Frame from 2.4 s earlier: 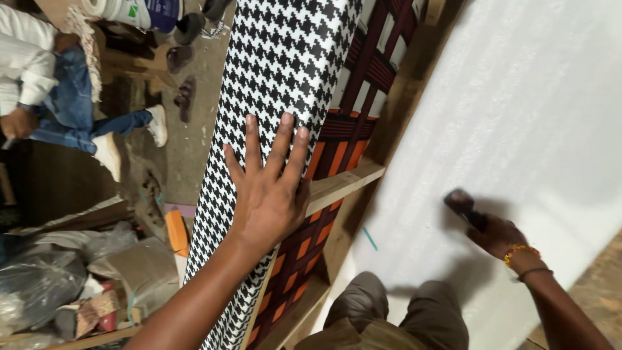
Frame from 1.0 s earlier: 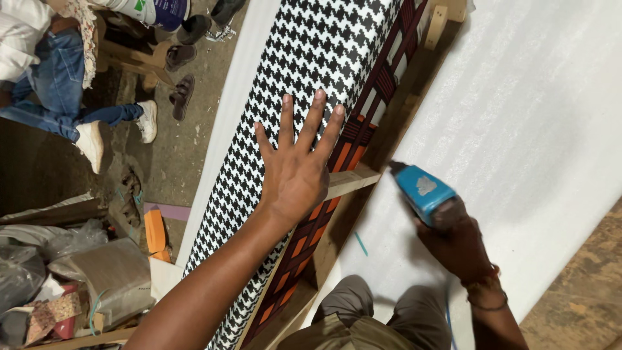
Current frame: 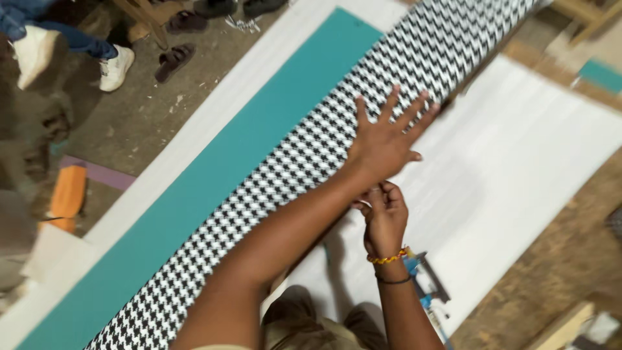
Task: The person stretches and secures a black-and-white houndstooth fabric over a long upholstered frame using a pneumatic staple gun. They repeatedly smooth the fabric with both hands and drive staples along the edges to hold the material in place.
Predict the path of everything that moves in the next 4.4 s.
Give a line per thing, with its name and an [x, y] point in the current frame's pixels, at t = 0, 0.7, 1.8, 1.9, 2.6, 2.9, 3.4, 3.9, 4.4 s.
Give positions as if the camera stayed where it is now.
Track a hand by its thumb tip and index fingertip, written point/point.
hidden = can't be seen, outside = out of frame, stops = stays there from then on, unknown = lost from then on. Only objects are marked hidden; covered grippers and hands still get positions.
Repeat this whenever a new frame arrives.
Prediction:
black-and-white houndstooth fabric: [311, 160] [360, 158] [368, 157] [380, 166] [353, 164] [361, 153] [341, 136] [342, 126] [339, 134]
left hand: [419, 158]/[434, 106] [459, 136]/[463, 96] [417, 179]/[431, 131] [382, 125]/[383, 124] [408, 178]/[424, 151] [373, 98]/[377, 78] [368, 173]/[388, 148] [341, 187]/[366, 160] [334, 193]/[357, 151]
right hand: [373, 190]/[371, 187] [424, 168]/[412, 162] [427, 161]/[418, 148] [431, 161]/[416, 156] [417, 168]/[399, 155] [413, 156]/[394, 168] [379, 161]/[362, 163] [398, 271]/[408, 274] [405, 286]/[414, 283]

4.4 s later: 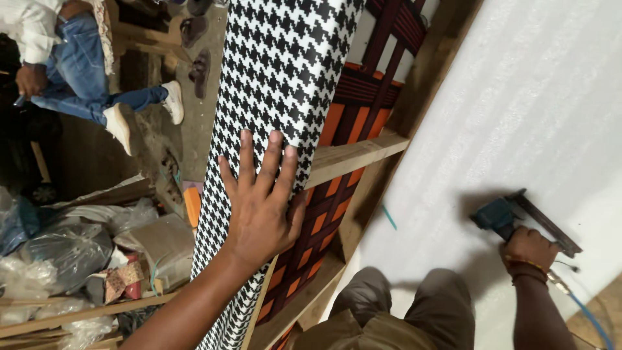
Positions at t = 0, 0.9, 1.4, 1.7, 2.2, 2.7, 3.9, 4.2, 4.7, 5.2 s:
blue pneumatic staple gun: [515, 222] [390, 190] [428, 210] [501, 214] [493, 255] stops
black-and-white houndstooth fabric: [267, 131] [267, 142] [268, 140] [268, 135] [268, 123] [287, 178] [322, 225] [301, 212] [299, 217] [291, 207]
left hand: [302, 197]/[293, 145] [289, 184]/[310, 128] [294, 188]/[312, 126] [324, 181]/[305, 126] [341, 186]/[313, 113] [328, 340]/[327, 294] outside/[330, 336] outside/[317, 327] outside/[318, 313] outside/[315, 311]
right hand: [503, 235]/[518, 228] [377, 221]/[384, 204] [409, 233]/[427, 212] [497, 230]/[498, 217] [474, 196]/[480, 188] [301, 59]/outside [386, 174]/[376, 164] [362, 161]/[360, 184] [363, 176]/[358, 177] [373, 181]/[359, 211]

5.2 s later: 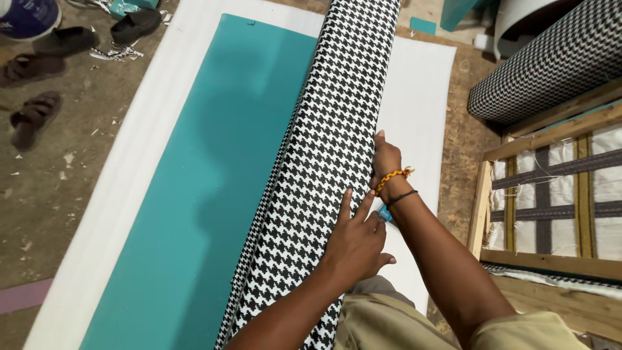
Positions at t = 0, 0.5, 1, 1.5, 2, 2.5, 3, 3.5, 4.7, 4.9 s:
blue pneumatic staple gun: [386, 214] [386, 214] [386, 214] [386, 214] [386, 214] [398, 216] [391, 217] [380, 165] [365, 144] [380, 159]
black-and-white houndstooth fabric: [326, 160] [320, 157] [321, 160] [318, 141] [312, 129] [320, 122] [309, 141] [314, 136] [319, 121] [322, 120]
left hand: [393, 261]/[374, 225] [276, 119]/[278, 110] [343, 132]/[323, 99] [337, 96]/[326, 69] [353, 145]/[355, 119] [333, 154]/[348, 126] [335, 143]/[351, 107] [326, 150]/[353, 100] [327, 150]/[351, 99] [332, 153]/[352, 101]
right hand: [381, 129]/[376, 150] [374, 133]/[359, 145] [366, 144]/[347, 147] [355, 140]/[335, 142] [345, 146]/[324, 145] [376, 216]/[388, 215] [385, 223]/[390, 219] [359, 184]/[358, 179] [343, 163]/[339, 162] [365, 179]/[366, 162]

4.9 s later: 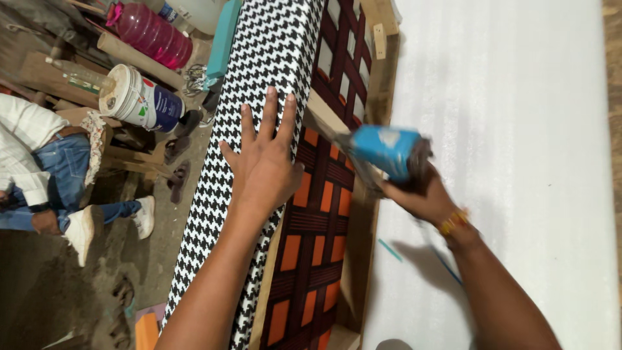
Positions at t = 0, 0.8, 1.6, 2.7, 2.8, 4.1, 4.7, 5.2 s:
blue pneumatic staple gun: [384, 156] [465, 287] [483, 288] [483, 288] [483, 288] [483, 288] [483, 281] [437, 239]
black-and-white houndstooth fabric: [253, 136] [269, 179] [315, 208] [317, 215] [313, 214] [249, 191] [239, 186] [234, 188]
left hand: [293, 169]/[291, 96] [225, 169]/[223, 149] [236, 157]/[256, 134] [237, 163]/[250, 138] [208, 166]/[227, 140] [299, 182]/[305, 154] [283, 198]/[298, 161] [284, 202]/[278, 143]
right hand: [381, 188]/[386, 161] [442, 269]/[444, 259] [341, 129]/[344, 140] [353, 134]/[351, 124] [345, 141]/[344, 129] [303, 162]/[307, 151] [469, 285]/[477, 278] [438, 258]/[446, 251]

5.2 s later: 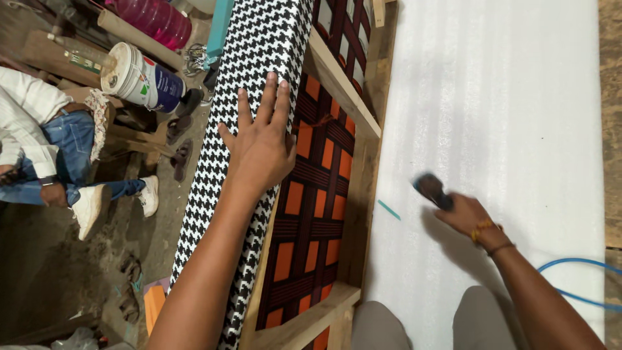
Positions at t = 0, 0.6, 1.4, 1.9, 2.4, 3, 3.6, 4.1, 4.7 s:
blue pneumatic staple gun: [434, 192] [349, 123] [350, 158] [375, 148] [471, 231] [451, 250] stops
black-and-white houndstooth fabric: [243, 126] [245, 136] [246, 136] [249, 137] [238, 164] [252, 148] [266, 142] [259, 145] [259, 156]
left hand: [289, 142]/[283, 83] [285, 152]/[287, 83] [281, 152]/[285, 81] [280, 151]/[289, 80] [299, 133]/[296, 76] [330, 111]/[299, 58] [314, 62]/[288, 38] [314, 99]/[291, 72] [328, 112]/[299, 82]
right hand: [435, 212]/[443, 207] [344, 151]/[343, 151] [347, 187]/[346, 177] [373, 178]/[381, 150] [466, 235]/[467, 217] [378, 200]/[383, 196] [337, 135]/[323, 127] [320, 160]/[316, 152] [330, 185]/[324, 168]

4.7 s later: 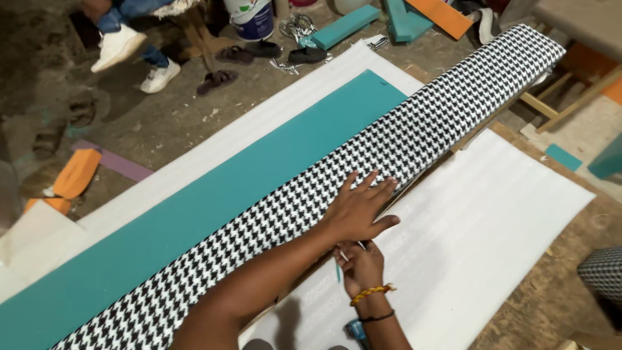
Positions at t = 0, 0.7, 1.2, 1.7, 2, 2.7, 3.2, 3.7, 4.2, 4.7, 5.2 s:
blue pneumatic staple gun: [357, 332] [357, 332] [357, 332] [357, 332] [357, 332] [357, 332] [357, 332] [383, 345] [375, 338] [370, 274] [356, 263]
black-and-white houndstooth fabric: [326, 190] [346, 204] [345, 229] [338, 236] [329, 231] [339, 218] [324, 202] [324, 199] [311, 205] stops
left hand: [397, 221]/[393, 182] [428, 216]/[419, 185] [334, 137]/[340, 112] [351, 165]/[351, 135] [380, 234]/[397, 206] [350, 167]/[356, 143] [348, 236]/[367, 212] [332, 229]/[362, 215] [341, 223]/[368, 206] [336, 223]/[372, 196] [326, 220]/[373, 197]
right hand: [347, 247]/[352, 232] [398, 238]/[388, 243] [395, 239]/[378, 237] [391, 241]/[373, 245] [387, 240]/[383, 229] [373, 241]/[360, 234] [346, 237]/[332, 232] [356, 315]/[367, 322] [359, 335]/[369, 338] [342, 271]/[344, 265] [332, 263]/[332, 257]

